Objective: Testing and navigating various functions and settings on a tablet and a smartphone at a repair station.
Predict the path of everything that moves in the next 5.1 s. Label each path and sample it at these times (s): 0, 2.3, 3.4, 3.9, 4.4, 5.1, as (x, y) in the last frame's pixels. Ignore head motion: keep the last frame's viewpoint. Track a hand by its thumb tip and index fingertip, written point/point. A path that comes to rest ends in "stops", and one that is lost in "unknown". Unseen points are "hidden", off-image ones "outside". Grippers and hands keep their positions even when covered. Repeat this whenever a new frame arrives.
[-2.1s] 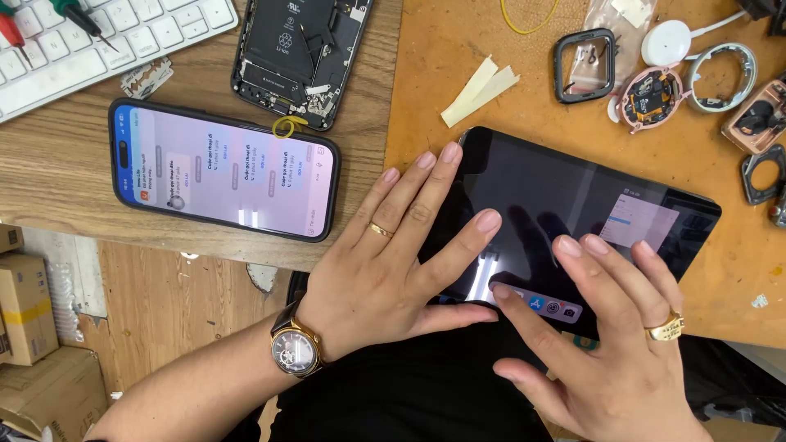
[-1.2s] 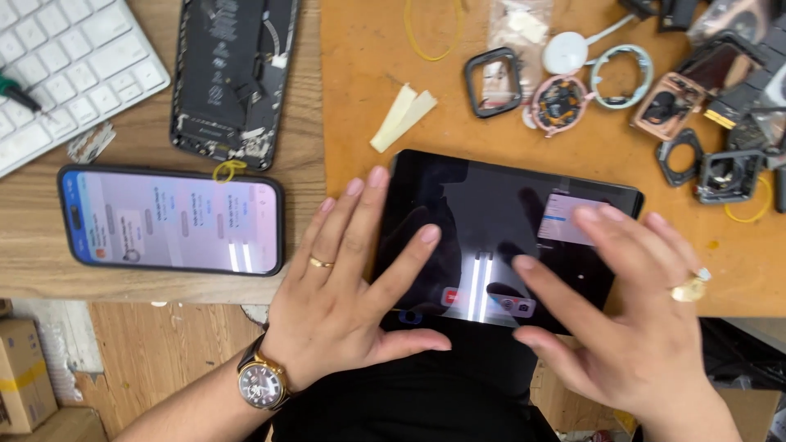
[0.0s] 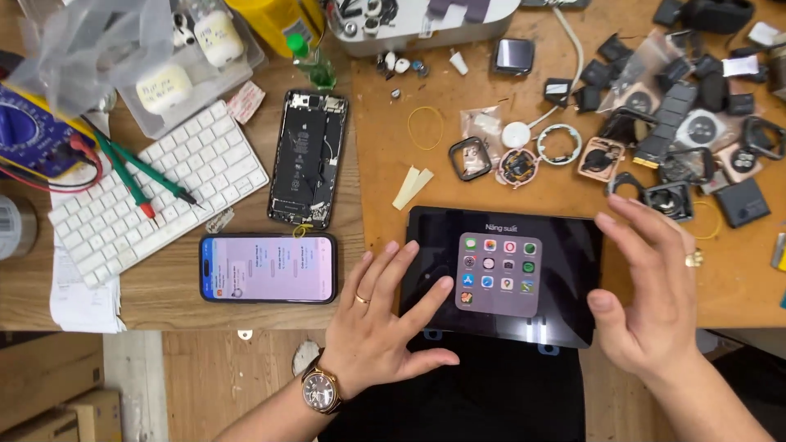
smartphone in a black case: (267, 268) (278, 263) (259, 41) outside outside outside
left hand: (461, 365)/(449, 281) (278, 317)/(208, 215) outside outside outside outside
right hand: (600, 298)/(603, 219) (587, 271)/(577, 237) (586, 293)/(571, 265) (586, 294)/(572, 269) (580, 293)/(566, 268) (574, 276)/(558, 257)

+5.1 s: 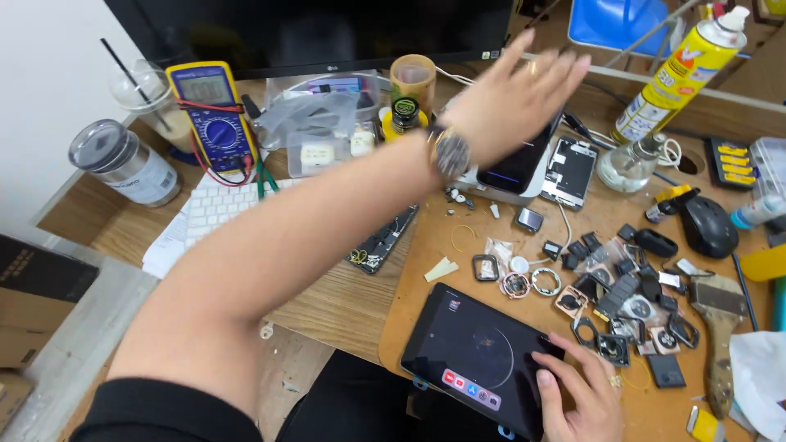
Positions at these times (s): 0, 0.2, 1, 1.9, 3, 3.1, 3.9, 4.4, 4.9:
left hand: (520, 113)/(590, 69) (510, 249)/(525, 202) (475, 210)/(474, 211) (490, 235)/(490, 233) (492, 242)/(489, 238) (492, 242)/(489, 240) (485, 236)/(479, 237) (488, 243)/(487, 235) (494, 246)/(493, 238)
right hand: (543, 370)/(534, 357) (545, 358)/(533, 350) (551, 368)/(543, 360) (550, 363)/(541, 356) (532, 366)/(528, 356) (527, 371)/(522, 359) (521, 406)/(513, 382) (539, 408)/(543, 376) (550, 394)/(539, 381)

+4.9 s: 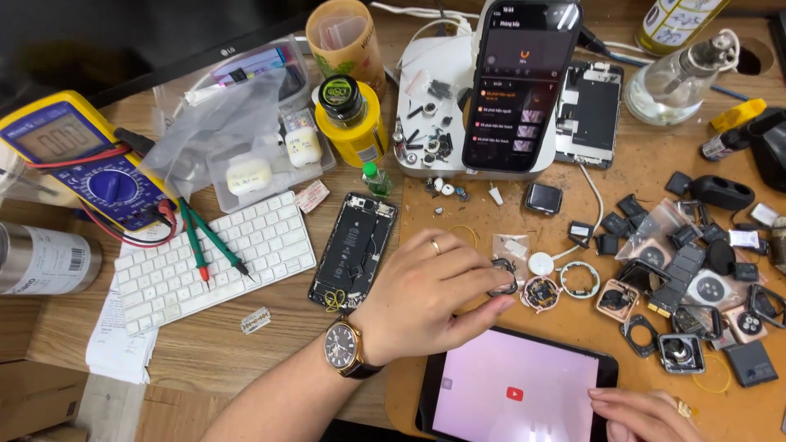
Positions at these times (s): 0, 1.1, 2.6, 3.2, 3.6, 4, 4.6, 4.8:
left hand: (511, 300)/(508, 282) outside/(422, 379) outside/(434, 378) outside/(437, 376) outside/(438, 381) outside/(434, 384) outside/(438, 379) outside/(435, 381)
right hand: (609, 418)/(591, 401) (623, 426)/(590, 402) outside (685, 424)/outside (579, 227)/(588, 184) (503, 95)/(504, 31) (551, 103)/(556, 50) (517, 98)/(527, 34)

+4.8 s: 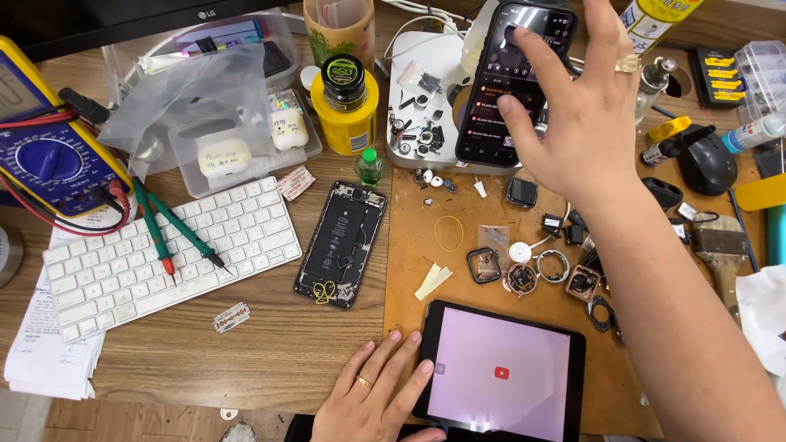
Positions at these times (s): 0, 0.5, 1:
left hand: (451, 435)/(430, 361) (442, 433)/(430, 360) (419, 383)/(431, 360)
right hand: (509, 95)/(522, 38) (532, 65)/(548, 3) (509, 84)/(523, 19)

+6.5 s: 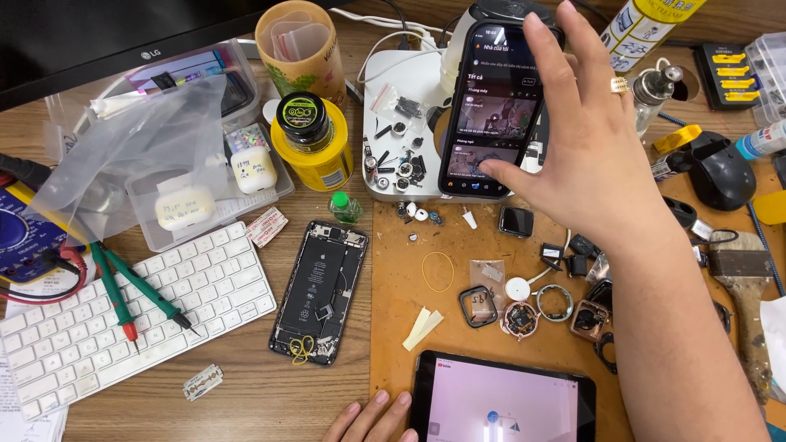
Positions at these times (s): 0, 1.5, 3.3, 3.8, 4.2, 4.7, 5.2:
left hand: outside/(412, 419) (364, 415)/(390, 405) outside/(394, 413) outside/(395, 404) outside/(395, 418) outside/(410, 436) outside/(412, 436)
right hand: (490, 170)/(529, 25) outside/(390, 420) unknown

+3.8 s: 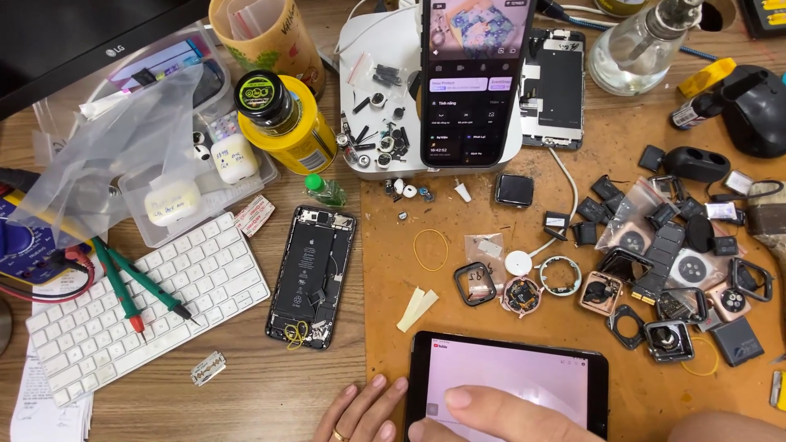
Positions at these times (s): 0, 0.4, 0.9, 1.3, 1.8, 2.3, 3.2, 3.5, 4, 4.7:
left hand: (383, 427)/(399, 387) (387, 434)/(396, 402) outside/(403, 424) outside/(406, 424) outside/(403, 419) (404, 438)/(408, 420) (402, 439)/(410, 421) outside/(409, 422) outside/(409, 422) outside/(410, 422)
right hand: (464, 314)/(393, 292) (409, 430)/(383, 390) (445, 90)/(451, 9) (470, 70)/outside (509, 48)/outside (495, 113)/outside (514, 72)/outside (522, 69)/outside (535, 67)/outside (500, 80)/outside

